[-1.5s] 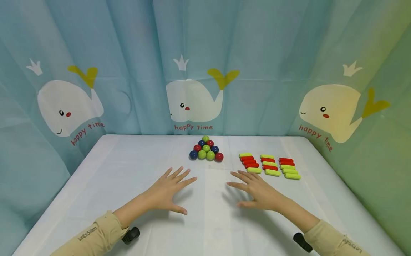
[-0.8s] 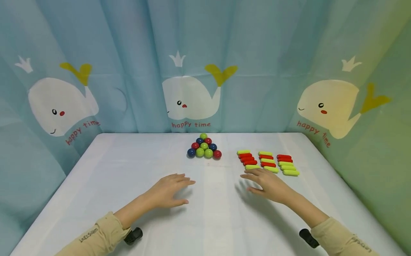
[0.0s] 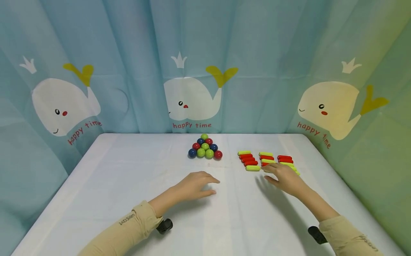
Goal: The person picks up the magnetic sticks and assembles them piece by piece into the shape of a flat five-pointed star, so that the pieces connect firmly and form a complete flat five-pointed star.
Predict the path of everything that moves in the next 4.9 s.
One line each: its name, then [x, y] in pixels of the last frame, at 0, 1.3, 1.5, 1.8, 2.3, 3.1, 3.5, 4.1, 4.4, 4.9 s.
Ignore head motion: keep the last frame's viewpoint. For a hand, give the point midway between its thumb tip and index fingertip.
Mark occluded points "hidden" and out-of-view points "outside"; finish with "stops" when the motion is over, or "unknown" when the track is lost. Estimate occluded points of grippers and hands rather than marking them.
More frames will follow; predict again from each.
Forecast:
lime green magnetic stick: [253, 169] [254, 169] [255, 169] [255, 173] [250, 179] [227, 182] [213, 180] [201, 186] [196, 186] [185, 179]
left hand: [225, 188] [264, 169] [262, 171] [259, 174] [259, 175] [237, 182] [223, 181] [211, 187] [206, 186] [195, 180]
right hand: [271, 175] [291, 167] [292, 167] [290, 166] [282, 164] [256, 164] [240, 164] [222, 157] [219, 153] [216, 154]

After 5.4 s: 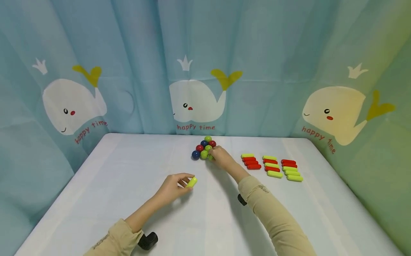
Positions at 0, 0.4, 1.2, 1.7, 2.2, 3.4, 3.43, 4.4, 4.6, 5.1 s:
lime green magnetic stick: [192, 183] [191, 181] [197, 178] [200, 180] [199, 186] [187, 193] [186, 193] [190, 195] stops
green magnetic ball: [211, 156] [211, 156] [211, 161] [206, 170] [199, 171] [187, 177] [187, 177] [188, 180] stops
left hand: [201, 183] [201, 181] [206, 179] [208, 179] [207, 175] [196, 182] [196, 182] [199, 183] stops
right hand: [218, 157] [219, 157] [220, 158] [215, 167] [213, 168] [247, 155] [248, 154] [257, 153] stops

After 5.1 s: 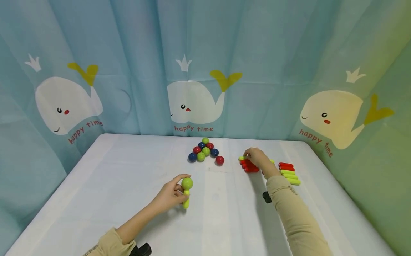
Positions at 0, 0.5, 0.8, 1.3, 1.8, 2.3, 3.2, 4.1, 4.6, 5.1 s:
lime green magnetic stick: [186, 200] [186, 198] [189, 199] [189, 203] [195, 199] [201, 196] [196, 195] [189, 193] [188, 195] [183, 197]
green magnetic ball: [187, 183] [187, 182] [189, 182] [190, 186] [189, 184] [192, 183] [186, 183] [177, 184] [178, 185] [174, 185]
lime green magnetic stick: [243, 158] [242, 157] [241, 155] [237, 159] [226, 163] [209, 169] [193, 172] [183, 171] [186, 173] [184, 174]
left hand: [198, 186] [198, 185] [201, 184] [201, 186] [199, 186] [203, 185] [197, 183] [188, 183] stops
right hand: [254, 157] [252, 156] [250, 156] [245, 160] [233, 161] [219, 166] [204, 166] [213, 156] [209, 157] [210, 159]

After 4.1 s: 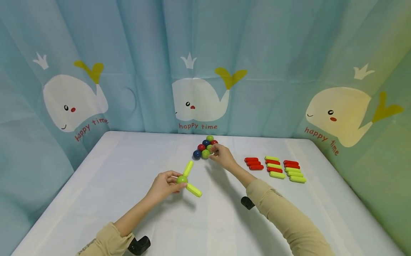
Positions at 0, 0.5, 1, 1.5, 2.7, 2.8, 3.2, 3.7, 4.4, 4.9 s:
lime green magnetic stick: [188, 169] [191, 170] [189, 172] [189, 170] [193, 170] [193, 170] [195, 169] [194, 174] [191, 177] [191, 177]
green magnetic ball: [205, 154] [206, 153] [207, 155] [208, 162] [202, 161] [202, 161] [203, 161] [200, 165] [195, 169] [195, 168]
left hand: [193, 181] [194, 181] [191, 182] [192, 179] [195, 177] [195, 177] [197, 179] [198, 185] [196, 190] [197, 189]
right hand: [218, 154] [214, 155] [215, 157] [215, 162] [211, 159] [210, 159] [212, 159] [210, 163] [221, 163] [250, 160]

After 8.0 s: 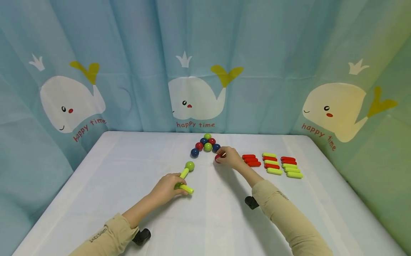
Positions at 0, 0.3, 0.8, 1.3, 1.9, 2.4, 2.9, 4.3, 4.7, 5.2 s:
red magnetic ball: [218, 159] [214, 166] [205, 183] [204, 189] [202, 195] [202, 195] [197, 199] [197, 199] [195, 197] [193, 195]
red magnetic stick: [254, 164] [254, 164] [254, 164] [254, 164] [254, 164] [253, 163] [253, 169] [208, 193] [205, 193] [203, 192]
left hand: [194, 190] [195, 190] [198, 187] [200, 187] [196, 187] [213, 197] [208, 200] [207, 200] [205, 199] [203, 198]
right hand: [224, 157] [221, 165] [212, 182] [211, 188] [238, 176] [263, 164] [262, 170] [217, 194] [216, 192] [215, 190]

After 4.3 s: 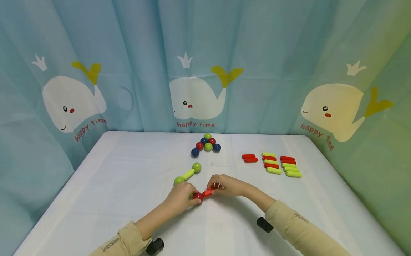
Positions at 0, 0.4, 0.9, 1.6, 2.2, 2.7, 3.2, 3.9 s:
green magnetic ball: [179, 182] [176, 182] [174, 181] [174, 180] [174, 179] [174, 179] [173, 180] [170, 178]
red magnetic ball: [198, 198] [196, 196] [194, 194] [193, 195] [192, 195] [189, 198] hidden hidden
red magnetic stick: [209, 192] [206, 191] [204, 191] [204, 190] [204, 190] [201, 196] [201, 197] [196, 193]
right hand: [218, 193] [217, 191] [216, 189] [215, 186] [225, 166] [228, 158] [226, 151] [220, 145]

